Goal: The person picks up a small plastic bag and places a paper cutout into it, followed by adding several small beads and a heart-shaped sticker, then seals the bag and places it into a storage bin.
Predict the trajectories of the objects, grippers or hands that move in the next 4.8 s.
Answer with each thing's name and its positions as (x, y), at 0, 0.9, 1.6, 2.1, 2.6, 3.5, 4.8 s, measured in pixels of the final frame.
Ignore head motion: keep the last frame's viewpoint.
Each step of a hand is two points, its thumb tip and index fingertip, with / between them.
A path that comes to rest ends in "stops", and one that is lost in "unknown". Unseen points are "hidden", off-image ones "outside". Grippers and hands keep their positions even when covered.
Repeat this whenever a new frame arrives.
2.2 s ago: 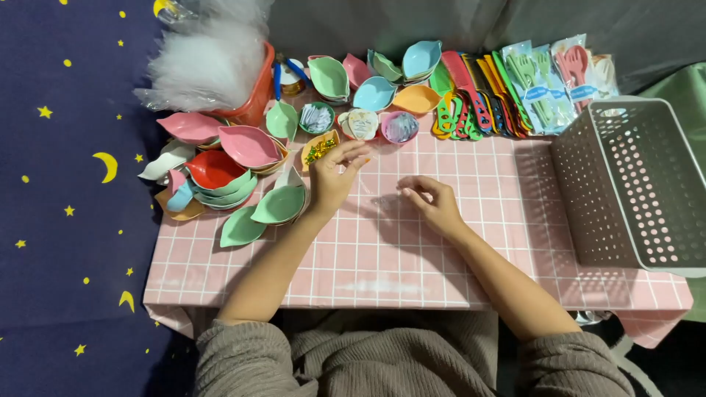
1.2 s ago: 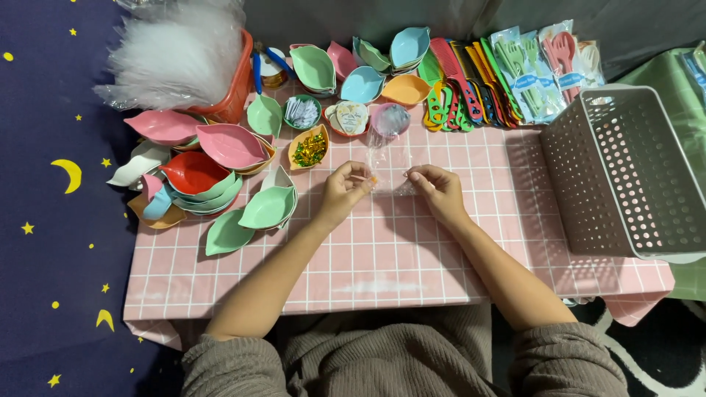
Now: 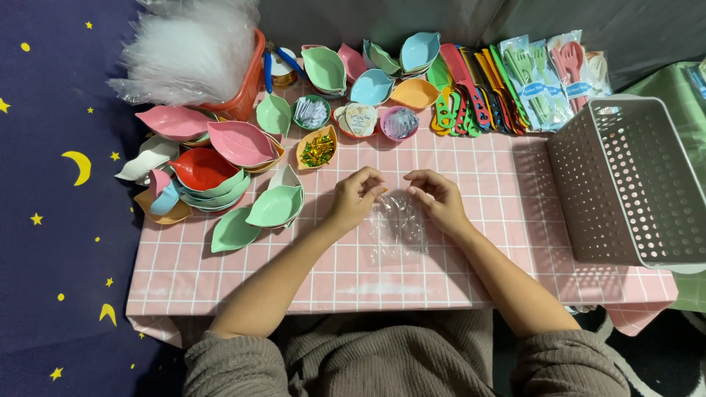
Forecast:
small clear plastic bag: (396, 226) (408, 239) (393, 234) (392, 232) (392, 236) (396, 238) (421, 245)
green leaf-shaped dish: (276, 206) (276, 206) (276, 206) (276, 206) (278, 205) (374, 179) (389, 205)
left hand: (383, 186)/(384, 181) (395, 200)/(386, 199) (386, 189)/(382, 189) (275, 150)/(272, 150) (261, 205)/(252, 203) (349, 173)/(361, 150) (388, 189)/(385, 159)
right hand: (407, 188)/(407, 177) (401, 197)/(399, 190) (403, 196)/(405, 203) (405, 195)/(408, 202) (404, 197)/(407, 203) (399, 211)/(403, 215) (402, 203)/(408, 196)

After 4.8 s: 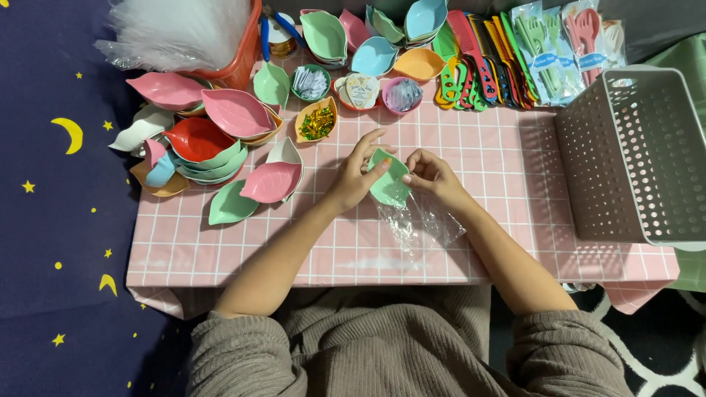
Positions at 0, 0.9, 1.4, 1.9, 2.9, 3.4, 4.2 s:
small clear plastic bag: (420, 221) (385, 200) (376, 181) (376, 180) (371, 184) stops
green leaf-shaped dish: (388, 179) (391, 152) (362, 134) stops
heart-shaped paper tag: (362, 89) (362, 89) (362, 89) (359, 87) (358, 134) (362, 143) (360, 142)
left hand: (387, 161)/(385, 131) (382, 155)/(385, 142) (348, 139)/(339, 137) (347, 139)/(338, 140) (348, 144)/(345, 135) (350, 138)/(351, 131) (351, 141)/(348, 126)
right hand: (402, 177)/(409, 170) (407, 152)/(407, 128) (368, 81)/(369, 74) (363, 85)/(369, 78) (364, 123)/(363, 116) (404, 127)/(404, 131) (564, 315)/(504, 314)

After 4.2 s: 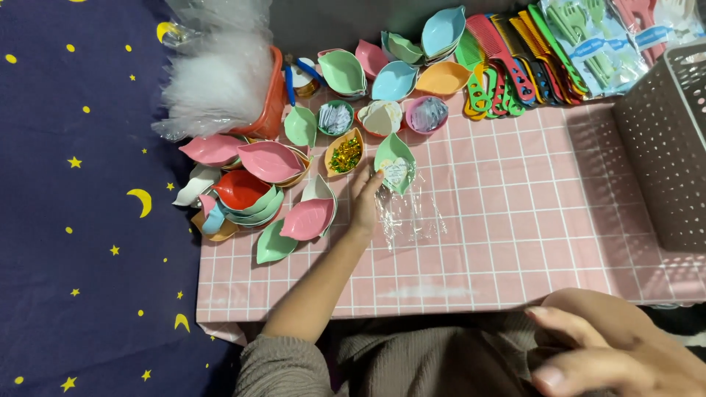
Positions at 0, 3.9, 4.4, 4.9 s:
left hand: (382, 173)/(380, 158) (389, 176)/(389, 164) (389, 174)/(392, 169) (393, 175)/(396, 168)
right hand: (616, 380)/(545, 371) (576, 393)/(535, 368) unknown

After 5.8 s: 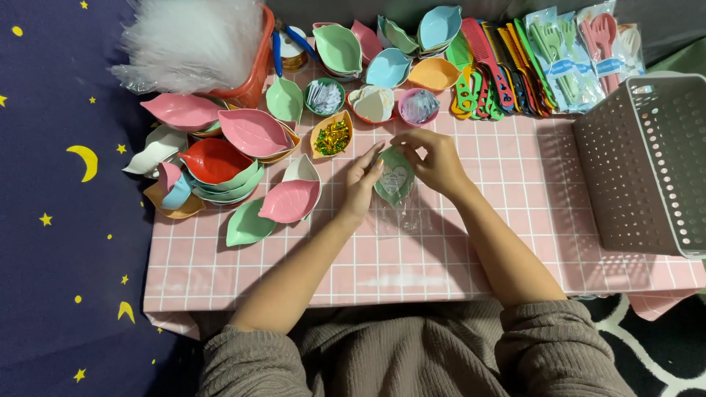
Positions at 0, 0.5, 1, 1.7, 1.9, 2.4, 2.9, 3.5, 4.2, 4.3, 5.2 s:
small clear plastic bag: (398, 198) (395, 201) (399, 199) (391, 199) (390, 199) (395, 188) (392, 184) (390, 184) (415, 179) (413, 180) (402, 189)
green leaf-shaped dish: (394, 176) (392, 186) (395, 190) (390, 204) (390, 203) (394, 192) (392, 188) (390, 188) (415, 183) (413, 184) (402, 192)
heart-shaped paper tag: (394, 179) (392, 189) (396, 193) (390, 207) (389, 207) (391, 197) (391, 191) (390, 190) (415, 187) (413, 187) (402, 196)
left hand: (386, 162)/(382, 139) (382, 163)/(379, 157) (381, 159)/(375, 161) (380, 155)/(374, 156) (379, 155)/(371, 151) (386, 166)/(385, 159) (387, 158)/(391, 155) (386, 157)/(388, 149) (423, 152)/(419, 147) (422, 152)/(417, 147) (405, 154)/(403, 152)
right hand: (400, 147)/(390, 139) (389, 155)/(385, 146) (384, 162)/(384, 159) (384, 167)/(394, 167) (382, 165)/(391, 169) (391, 151)/(394, 156) (412, 134)/(410, 126) (400, 152)/(391, 161) (428, 143)/(410, 143) (424, 145)/(407, 144) (406, 159)/(401, 158)

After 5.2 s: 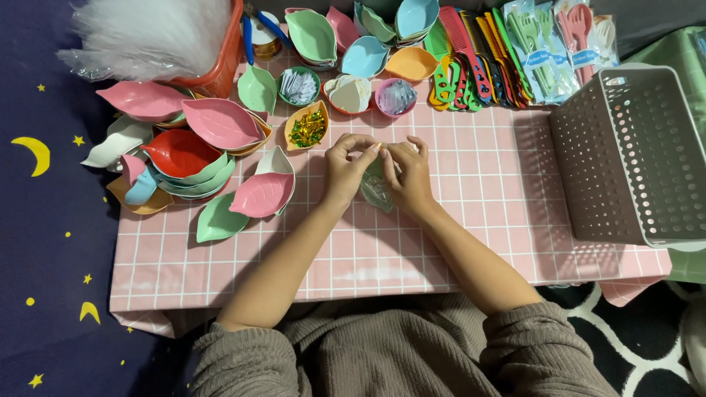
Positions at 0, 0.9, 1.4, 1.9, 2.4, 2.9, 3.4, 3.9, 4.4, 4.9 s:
right hand: (380, 152)/(376, 150) (387, 146)/(379, 148) (389, 145)/(381, 150) (383, 146)/(376, 149) (385, 146)/(376, 149) (382, 148)/(371, 146) (379, 145)/(368, 141) (377, 146)/(364, 143) (379, 153)/(370, 148) (394, 144)/(389, 144)

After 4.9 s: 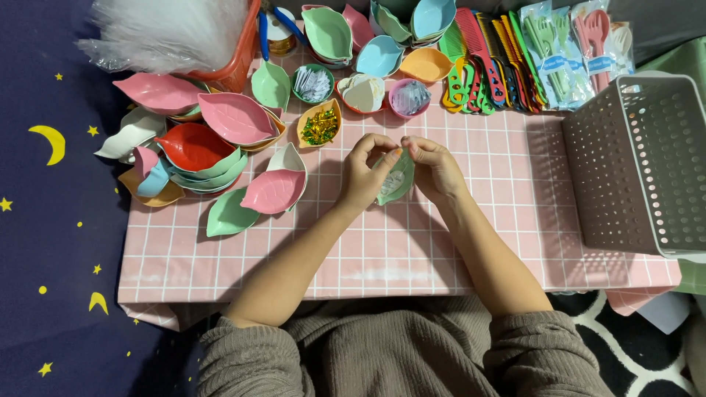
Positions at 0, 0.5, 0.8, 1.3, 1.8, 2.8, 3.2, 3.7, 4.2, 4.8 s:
left hand: (401, 149)/(396, 146) (335, 126)/(338, 127) (312, 131)/(318, 131) (315, 134)/(318, 137) (316, 132)/(319, 135) (321, 132)/(319, 133) (319, 131)/(319, 125) (319, 126)/(318, 127) (320, 121)/(319, 121) (322, 122)/(321, 117)

